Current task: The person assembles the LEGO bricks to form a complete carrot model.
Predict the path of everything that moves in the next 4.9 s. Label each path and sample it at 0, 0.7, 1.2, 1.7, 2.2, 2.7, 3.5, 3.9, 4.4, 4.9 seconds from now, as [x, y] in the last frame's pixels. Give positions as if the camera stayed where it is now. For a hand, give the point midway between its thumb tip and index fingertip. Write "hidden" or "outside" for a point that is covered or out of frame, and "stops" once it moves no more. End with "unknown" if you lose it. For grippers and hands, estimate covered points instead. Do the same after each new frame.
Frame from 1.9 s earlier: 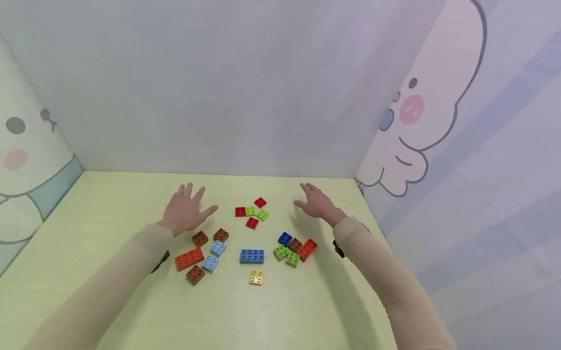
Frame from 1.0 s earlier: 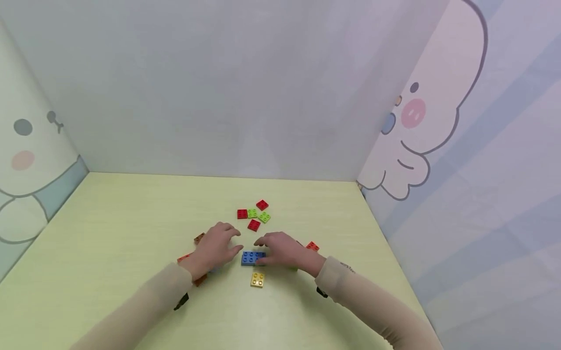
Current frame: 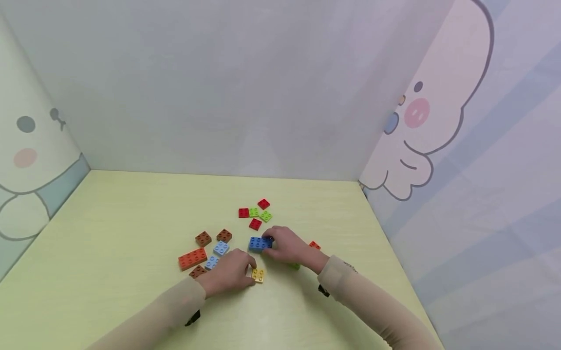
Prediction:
long blue brick: [260, 243] [261, 248] [258, 252] stops
yellow square brick: [258, 275] [254, 263] hidden hidden hidden hidden hidden hidden hidden hidden
left hand: [255, 280] [250, 265] [253, 263] [255, 263] [254, 262] [254, 264] [255, 265] [255, 261] stops
right hand: [261, 248] [263, 252] [257, 257] [256, 258] [255, 259] [255, 259] [255, 260] [254, 260] [272, 252] [296, 253]

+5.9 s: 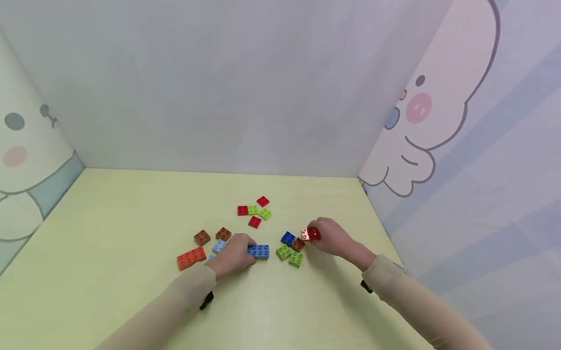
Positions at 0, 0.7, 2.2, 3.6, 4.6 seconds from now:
long orange brick: [310, 233] [273, 236] [265, 238] stops
left hand: [254, 257] [254, 249] [252, 250] [252, 249] [207, 242]
right hand: [309, 241] [269, 242] [260, 244] stops

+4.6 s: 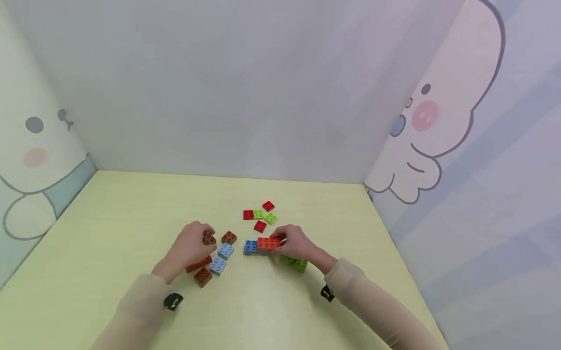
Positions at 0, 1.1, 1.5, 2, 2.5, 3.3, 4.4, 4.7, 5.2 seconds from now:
long orange brick: [199, 263] [193, 244] [221, 241] [244, 241] [249, 241] stops
left hand: [213, 244] [190, 251] [219, 246] [245, 245] stops

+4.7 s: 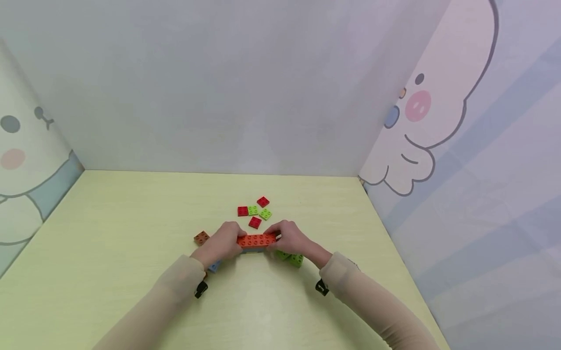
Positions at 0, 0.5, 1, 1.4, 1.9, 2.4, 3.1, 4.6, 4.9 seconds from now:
dark blue square brick: hidden hidden hidden hidden [288, 238] [288, 230] [276, 231] stops
right hand: [263, 245] [263, 245] [267, 243] [279, 235] [284, 238] [284, 231] [270, 234] stops

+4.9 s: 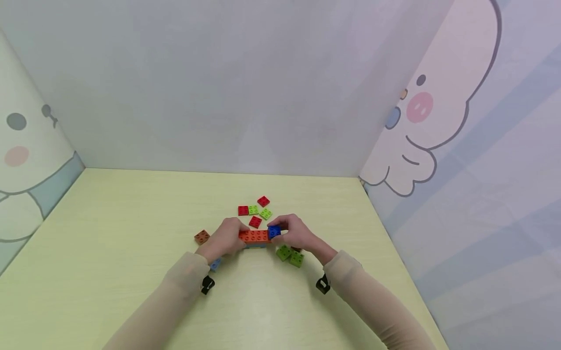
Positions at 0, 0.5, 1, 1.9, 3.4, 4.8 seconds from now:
brown square brick: hidden hidden hidden hidden [219, 233] [232, 228]
left hand: [244, 240] [246, 240] [246, 240] [245, 240] [219, 237] [237, 232]

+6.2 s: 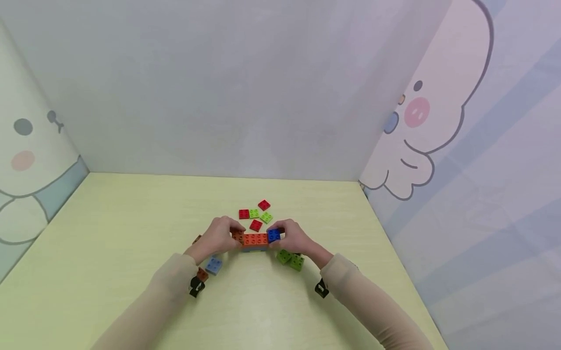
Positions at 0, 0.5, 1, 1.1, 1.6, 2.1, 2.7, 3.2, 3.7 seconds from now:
light blue square brick: [214, 251] [214, 251] [214, 251] [214, 251] [214, 251] [214, 251] [214, 251] [213, 249] [221, 232]
left hand: [242, 241] [242, 241] [243, 241] [242, 241] [241, 241] [228, 239] [210, 248] [210, 254] [222, 234]

